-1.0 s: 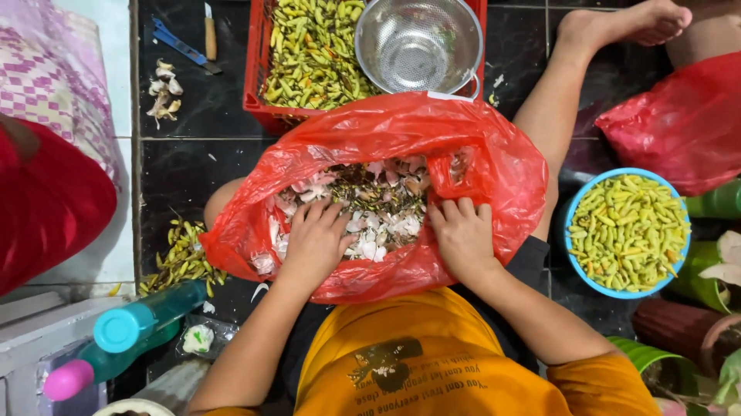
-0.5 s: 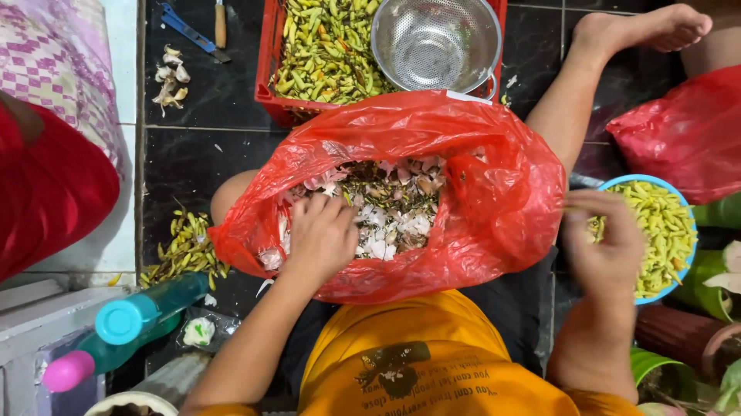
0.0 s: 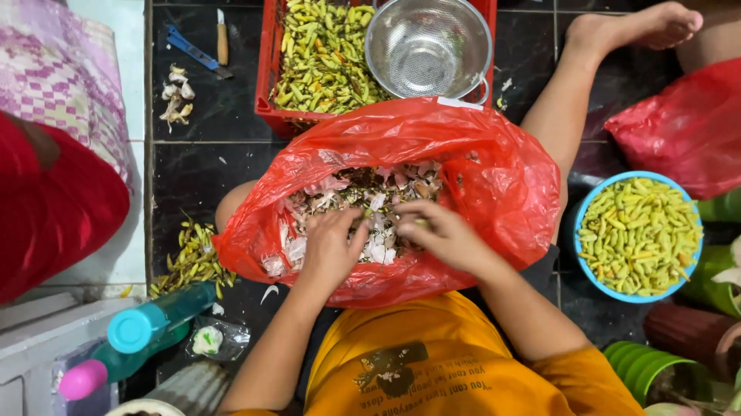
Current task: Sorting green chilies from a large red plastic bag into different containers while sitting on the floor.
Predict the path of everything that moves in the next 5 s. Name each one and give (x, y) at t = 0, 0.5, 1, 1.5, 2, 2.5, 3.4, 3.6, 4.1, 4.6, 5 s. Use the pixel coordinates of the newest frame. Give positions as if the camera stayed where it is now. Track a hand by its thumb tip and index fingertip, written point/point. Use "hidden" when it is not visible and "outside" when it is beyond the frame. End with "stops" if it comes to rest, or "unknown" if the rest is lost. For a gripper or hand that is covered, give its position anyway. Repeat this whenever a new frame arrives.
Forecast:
small green chili: hidden hidden hidden hidden hidden hidden hidden hidden hidden (391, 227) (356, 224)
left hand: (366, 226)/(362, 217) (383, 240)/(387, 240) (371, 235)/(367, 222) (374, 239)/(373, 235) (397, 241)/(397, 229) (438, 234)/(440, 210) (367, 236)/(372, 212) (350, 236)/(353, 221) (337, 249)/(345, 231) (383, 234)/(372, 209) (345, 235)/(345, 234)
right hand: (403, 233)/(395, 211) (396, 218)/(395, 222) (394, 225)/(392, 215) (394, 233)/(386, 216) (395, 231)/(395, 222) (624, 204)/(632, 190) (690, 209)/(696, 192) (483, 200)/(472, 188) (390, 183)/(386, 179) (397, 235)/(400, 228) (404, 227)/(397, 218)

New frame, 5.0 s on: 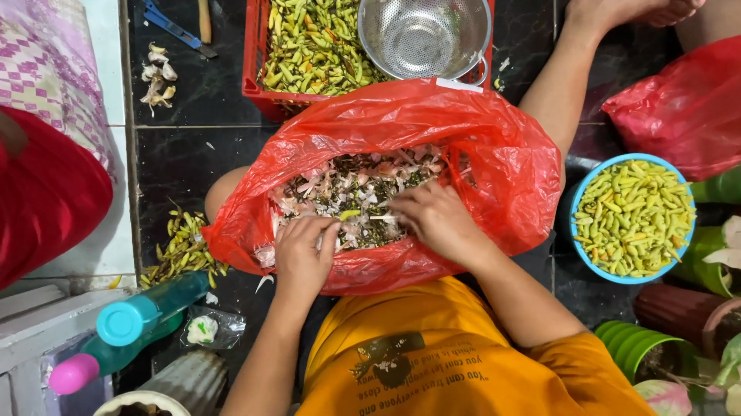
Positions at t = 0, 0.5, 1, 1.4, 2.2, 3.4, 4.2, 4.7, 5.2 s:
small green chili: (348, 214) (344, 216) (370, 229) hidden hidden hidden hidden hidden hidden
left hand: (338, 226)/(338, 224) (331, 229)/(331, 228) (359, 239)/(362, 241) (350, 232)/(347, 229) (354, 222)/(348, 205) (429, 238)/(436, 217) (393, 217)/(414, 186) (437, 254)/(437, 253) (384, 241)/(355, 197)
right hand: (398, 217)/(391, 208) (398, 231)/(398, 223) (382, 225)/(373, 220) (414, 174)/(410, 165) (381, 206)/(386, 200) (645, 199)/(656, 198) (637, 234)/(656, 236) (497, 240)/(463, 211) (454, 223)/(456, 209)

